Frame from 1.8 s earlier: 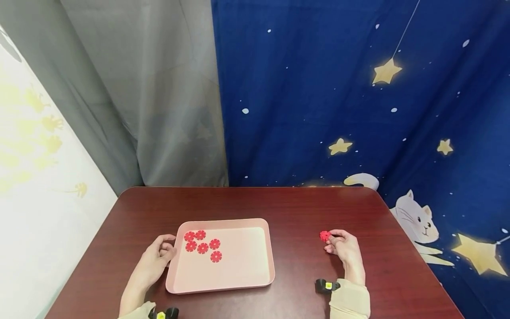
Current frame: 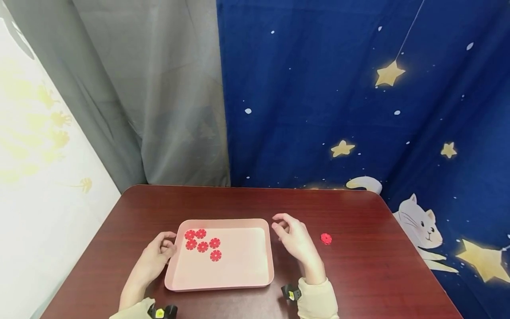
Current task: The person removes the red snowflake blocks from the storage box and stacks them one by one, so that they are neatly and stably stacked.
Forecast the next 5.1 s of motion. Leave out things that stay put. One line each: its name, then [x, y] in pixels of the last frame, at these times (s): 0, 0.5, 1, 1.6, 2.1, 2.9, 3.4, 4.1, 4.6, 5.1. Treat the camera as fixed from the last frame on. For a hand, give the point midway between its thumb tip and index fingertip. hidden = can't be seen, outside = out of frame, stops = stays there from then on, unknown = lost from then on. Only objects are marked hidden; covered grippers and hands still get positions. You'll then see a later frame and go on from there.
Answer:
red snowflake block: [214, 243] [214, 243] [214, 243] [214, 243] [215, 245] [219, 247] [226, 228] [286, 215] [325, 217] [337, 227]
right hand: [268, 223] [243, 228] [211, 233] [208, 246] [209, 246] [215, 250] [220, 232] [280, 216] [320, 217] [335, 228]

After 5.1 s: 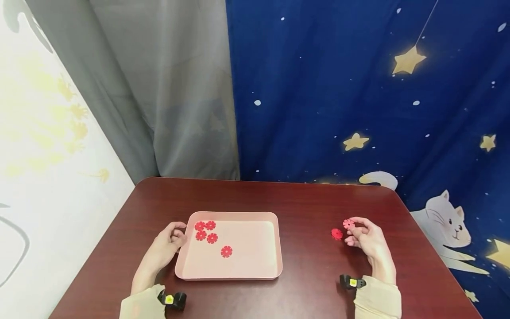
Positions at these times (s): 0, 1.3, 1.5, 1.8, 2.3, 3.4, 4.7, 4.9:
red snowflake block: [348, 223] [336, 232] stops
right hand: [347, 224] [337, 233] [337, 231] [334, 226] [304, 220] [225, 237] [222, 250] [225, 243]

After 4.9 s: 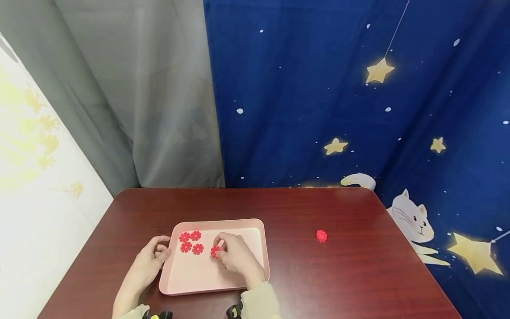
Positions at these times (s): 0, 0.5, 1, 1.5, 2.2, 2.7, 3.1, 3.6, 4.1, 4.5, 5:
red snowflake block: [216, 253] [240, 229] [285, 225] [320, 231] stops
right hand: [211, 251] [236, 227] [284, 222] [320, 229] [326, 232] [322, 231] [322, 230] [326, 227] [301, 207] [254, 202] [201, 230]

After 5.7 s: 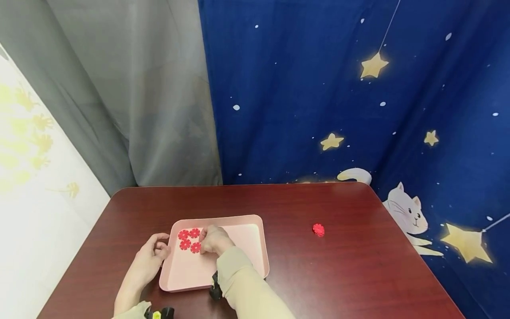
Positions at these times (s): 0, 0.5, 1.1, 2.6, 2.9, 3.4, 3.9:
red snowflake block: [196, 247] [196, 247] [200, 243] [296, 209] [321, 216] [322, 225] [319, 227]
right hand: [197, 250] [192, 250] [194, 246] [293, 210] [320, 217] [322, 224] [319, 228]

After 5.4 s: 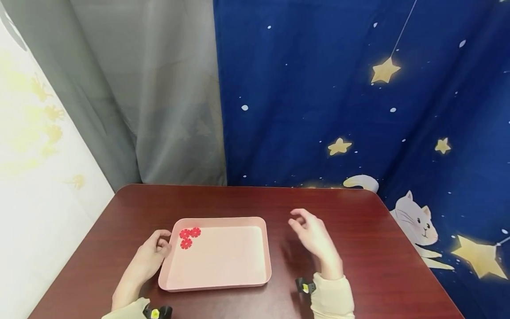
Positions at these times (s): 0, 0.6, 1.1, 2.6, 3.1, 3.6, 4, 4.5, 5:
red snowflake block: [195, 232] [195, 232] [195, 232] [203, 238] [210, 220] [252, 215] [284, 220] [317, 219] [324, 229]
right hand: [286, 219] [225, 215] [193, 227] [198, 243] [204, 227] [246, 220] [279, 222] [316, 222] [324, 233]

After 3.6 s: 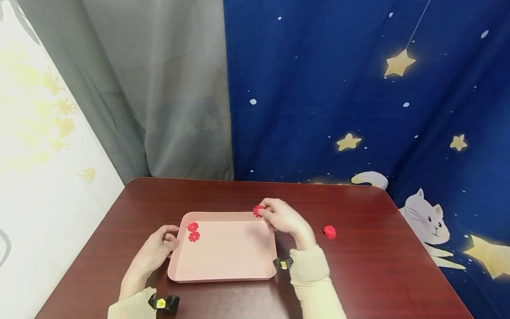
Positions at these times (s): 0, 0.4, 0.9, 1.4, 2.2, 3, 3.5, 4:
red snowflake block: [259, 211] [291, 217] [325, 216] [332, 226] stops
right hand: [253, 215] [286, 219] [323, 219] [331, 230] [338, 227] [301, 208] [245, 208] [198, 221]

